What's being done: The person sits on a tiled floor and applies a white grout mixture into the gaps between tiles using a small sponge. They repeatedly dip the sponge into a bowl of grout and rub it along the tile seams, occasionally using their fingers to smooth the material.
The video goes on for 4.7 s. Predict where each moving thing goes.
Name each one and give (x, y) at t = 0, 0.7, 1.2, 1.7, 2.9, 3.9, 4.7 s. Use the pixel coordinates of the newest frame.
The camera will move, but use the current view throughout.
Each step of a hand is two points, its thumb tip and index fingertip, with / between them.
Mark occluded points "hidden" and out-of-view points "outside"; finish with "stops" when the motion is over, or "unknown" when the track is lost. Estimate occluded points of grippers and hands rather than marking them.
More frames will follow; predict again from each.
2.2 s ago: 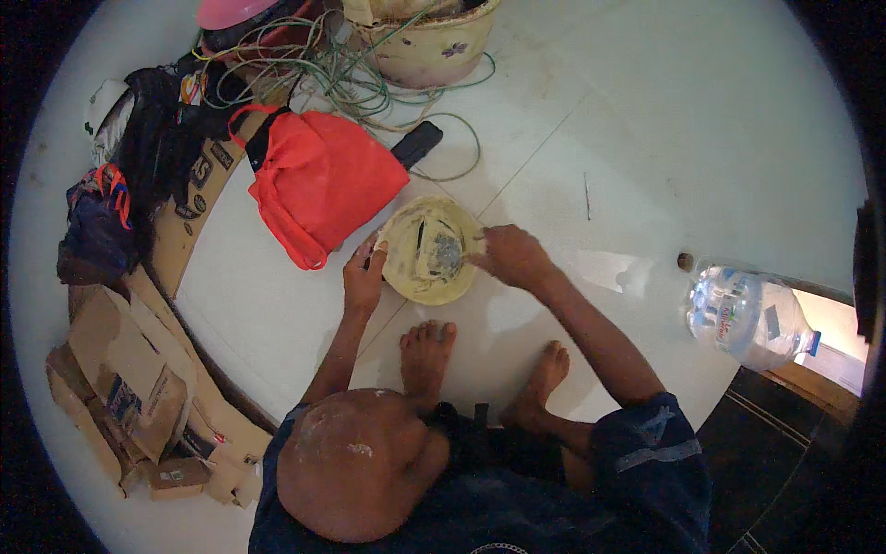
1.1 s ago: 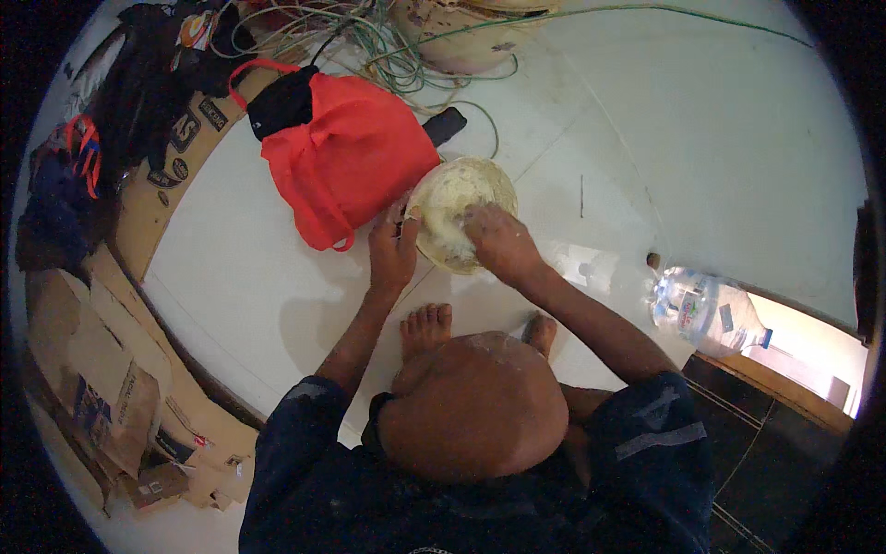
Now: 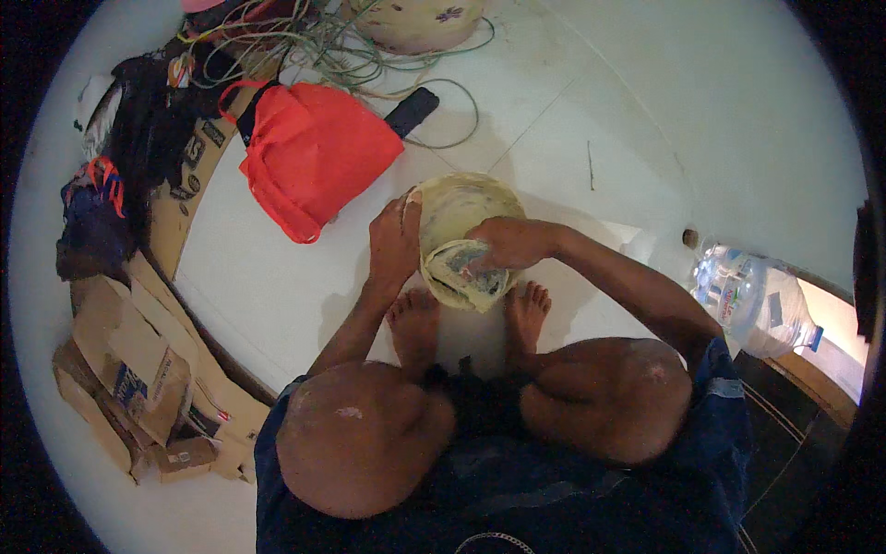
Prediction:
yellow grout bowl: (465, 233) (386, 256) (386, 263) (383, 265) (431, 204) (415, 242) (413, 244)
flat grout-covered spreader: (468, 271) (534, 151) (539, 135) (551, 130) (471, 207) (570, 123) (590, 85)
left hand: (413, 202)/(416, 194) (331, 251)/(347, 250) (330, 254)/(344, 251) (328, 252)/(344, 256) (392, 225)/(380, 200) (358, 240)/(369, 236) (358, 242)/(370, 241)
right hand: (469, 276)/(467, 259) (553, 165)/(543, 148) (564, 148)/(546, 135) (578, 131)/(561, 123) (482, 229)/(485, 214) (575, 125)/(579, 126) (613, 92)/(600, 79)

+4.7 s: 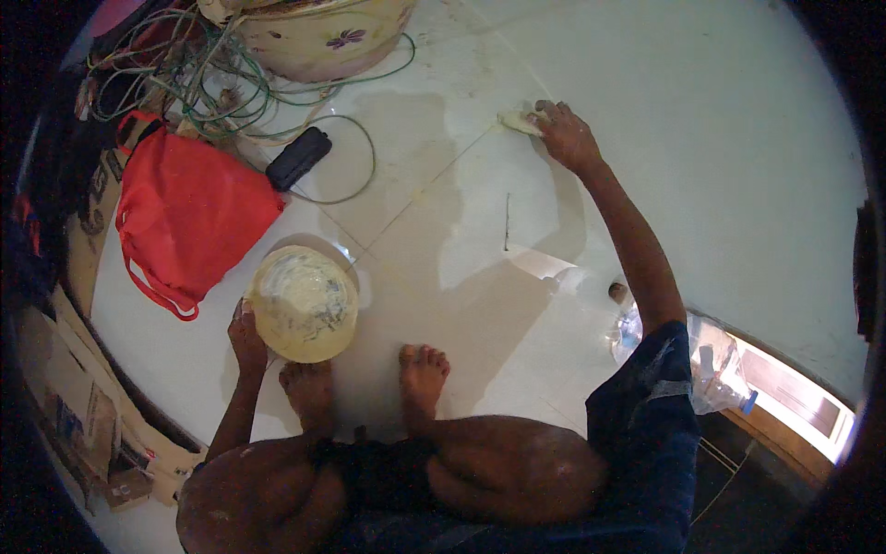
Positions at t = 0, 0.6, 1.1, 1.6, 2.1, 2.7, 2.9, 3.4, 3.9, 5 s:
flat grout-covered spreader: (522, 122) (529, 113) (537, 101) (500, 128) (449, 174) (412, 229) (415, 204) (417, 213) (496, 132) (513, 120)
left hand: (246, 303)/(260, 298) (246, 304)/(258, 294) (247, 303)/(258, 292) (249, 304)/(256, 289) (253, 300)/(259, 284) stops
right hand: (548, 132)/(536, 116) (548, 123)/(543, 108) (540, 113)/(548, 100) (507, 148)/(515, 128) (462, 197)/(465, 173) (424, 251)/(423, 228) (432, 228)/(427, 205) (440, 233)/(425, 215) (508, 140)/(524, 126) (516, 130)/(531, 120)

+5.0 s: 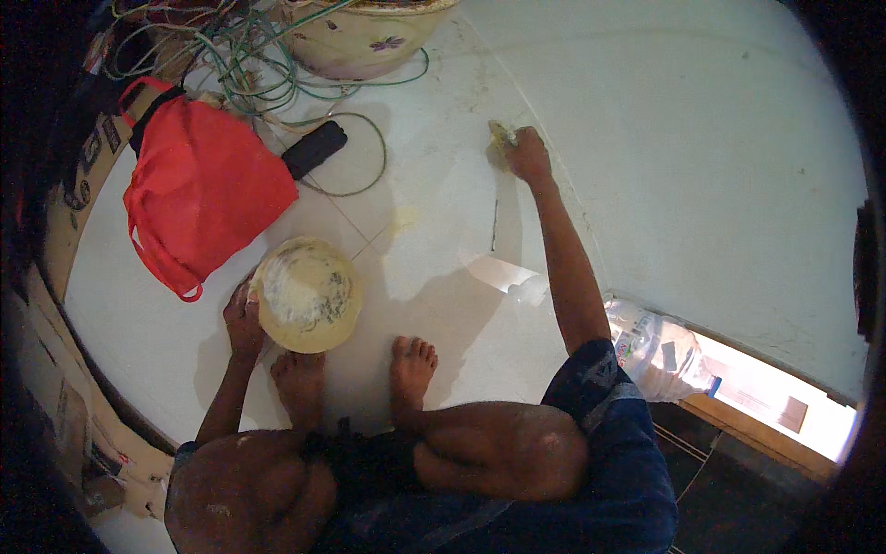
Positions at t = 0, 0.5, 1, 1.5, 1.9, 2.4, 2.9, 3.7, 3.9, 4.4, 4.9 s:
yellow grout bowl: (307, 294) (310, 293) (310, 288) (304, 286) (299, 287) (294, 288) (237, 309) (222, 332) (269, 303) (285, 334) (188, 399)
flat grout-covered spreader: (501, 136) (415, 210) (391, 234) (382, 259) (360, 296) (423, 256) (378, 247) (488, 277) (568, 308) (519, 205) (180, 346)
left hand: (255, 293)/(255, 277) (254, 291)/(258, 275) (255, 288)/(257, 272) (248, 292)/(251, 279) (239, 286)/(250, 279) (237, 288)/(243, 278) (187, 311)/(193, 305) (151, 297)/(162, 275) (193, 255)/(209, 224) (231, 292)/(240, 272) (160, 456)/(155, 437)
right hand: (504, 145)/(517, 137) (421, 231)/(429, 210) (395, 257)/(402, 241) (382, 286)/(374, 262) (381, 319)/(355, 304) (438, 276)/(428, 251) (394, 269)/(391, 243) (494, 293)/(504, 267) (568, 320)/(578, 299) (540, 220)/(548, 188) (190, 350)/(167, 314)

